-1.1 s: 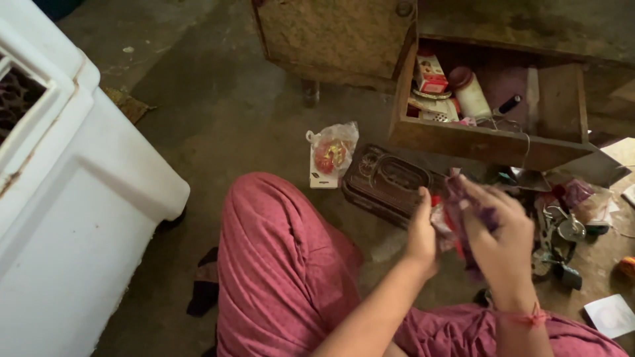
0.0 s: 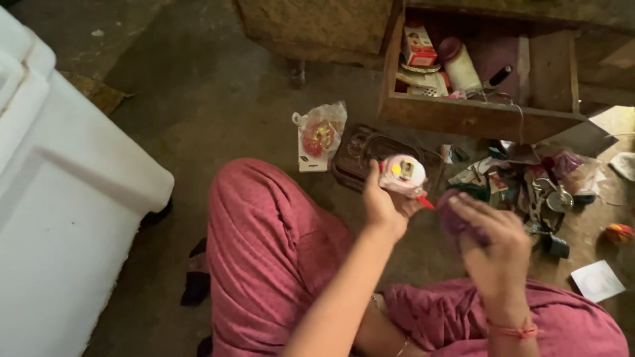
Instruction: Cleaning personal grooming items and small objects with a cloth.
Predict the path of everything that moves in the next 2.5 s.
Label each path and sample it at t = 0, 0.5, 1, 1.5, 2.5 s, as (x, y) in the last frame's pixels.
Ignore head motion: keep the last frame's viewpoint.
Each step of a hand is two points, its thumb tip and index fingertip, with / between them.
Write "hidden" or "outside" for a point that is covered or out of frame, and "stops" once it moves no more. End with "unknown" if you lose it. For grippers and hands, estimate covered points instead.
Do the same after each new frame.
red and clear tape measure: (403, 176) (415, 190) (411, 187) (415, 179) (407, 189)
purple cloth: (457, 218) (440, 207) (434, 199) (476, 214) (457, 209)
left hand: (371, 162)/(404, 162) (391, 167)/(423, 171) (396, 166)/(430, 169) (375, 160)/(429, 158) (394, 174)/(421, 181)
right hand: (465, 234)/(449, 205) (446, 216)/(447, 181) (447, 213)/(439, 177) (483, 214)/(486, 178) (453, 208)/(459, 177)

